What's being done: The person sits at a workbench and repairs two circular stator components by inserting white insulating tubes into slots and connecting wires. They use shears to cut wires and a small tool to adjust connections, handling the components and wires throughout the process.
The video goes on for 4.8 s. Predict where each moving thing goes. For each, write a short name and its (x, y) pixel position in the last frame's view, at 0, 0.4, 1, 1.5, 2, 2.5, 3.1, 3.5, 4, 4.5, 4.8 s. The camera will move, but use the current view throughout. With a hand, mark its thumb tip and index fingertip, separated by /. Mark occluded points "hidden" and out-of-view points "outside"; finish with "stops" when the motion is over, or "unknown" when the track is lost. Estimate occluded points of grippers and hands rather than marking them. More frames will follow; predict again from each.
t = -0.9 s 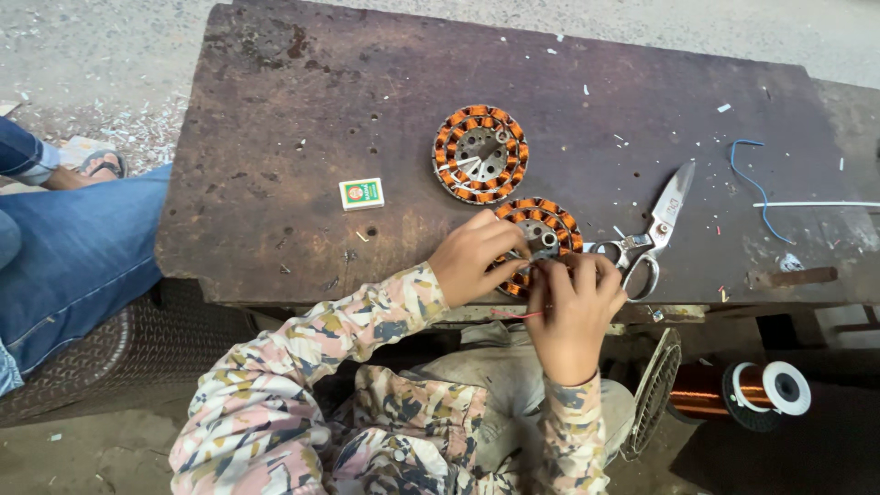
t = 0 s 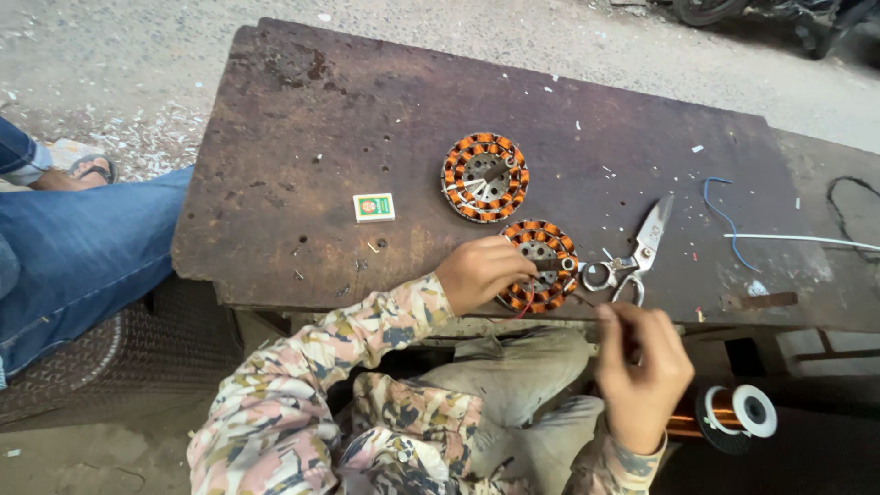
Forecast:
large metal shears: (639, 257) (639, 257) (639, 257) (646, 269) (634, 308) (656, 330) (661, 268) (655, 282) (655, 298) (616, 293) (675, 284)
red and black lead wires: (529, 296) (567, 273) (594, 225) (594, 234) (592, 234) (584, 233) (576, 236) (578, 242) (579, 234) (582, 233) (588, 230)
left hand: (522, 280)/(531, 269) (568, 259)/(573, 250) (605, 224)/(611, 216) (646, 218)/(648, 211) (628, 215)/(627, 215) (623, 213)/(630, 213) (612, 221)/(630, 218) (615, 233)/(630, 228) (629, 220)/(630, 221) stops
right hand: (605, 312)/(614, 310) (641, 341)/(647, 343) (619, 316)/(630, 315) (608, 299)/(649, 300) (605, 338)/(634, 345) (598, 349)/(631, 370) (616, 331)/(684, 325) (657, 351)/(684, 346) (649, 344)/(673, 355) (600, 286)/(616, 312) (601, 308)/(632, 303)

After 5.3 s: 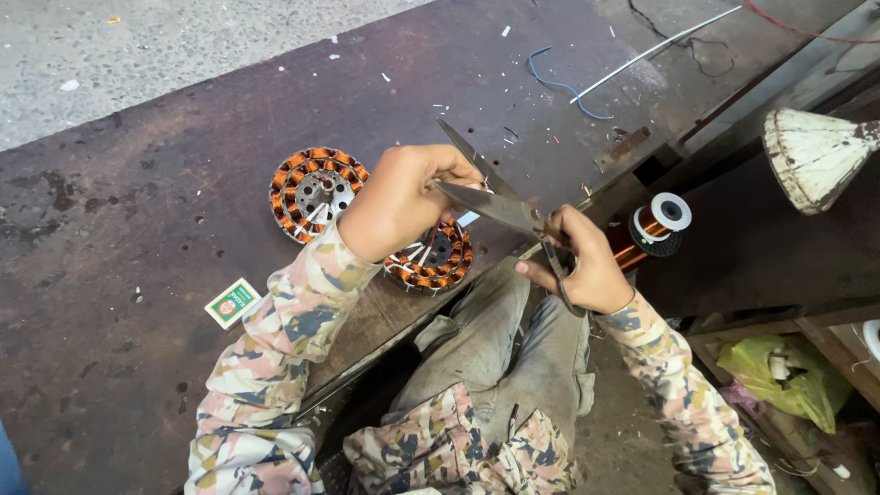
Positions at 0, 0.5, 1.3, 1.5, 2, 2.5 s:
large metal shears: (523, 217) (534, 222) (561, 180) (545, 194) (527, 204) (529, 199)
red and black lead wires: (454, 206) (452, 205) (467, 177) (471, 179) (475, 179) (468, 194)
left hand: (446, 199)/(473, 188) (469, 199)/(477, 199) (478, 162)/(484, 164) (484, 164)/(490, 166) (469, 181)/(480, 172) (468, 186)/(485, 181)
right hand: (519, 268)/(561, 245) (565, 273)/(583, 255) (531, 241)/(551, 241) (525, 248)/(550, 244) (521, 251)/(562, 239) (556, 249)/(577, 239)

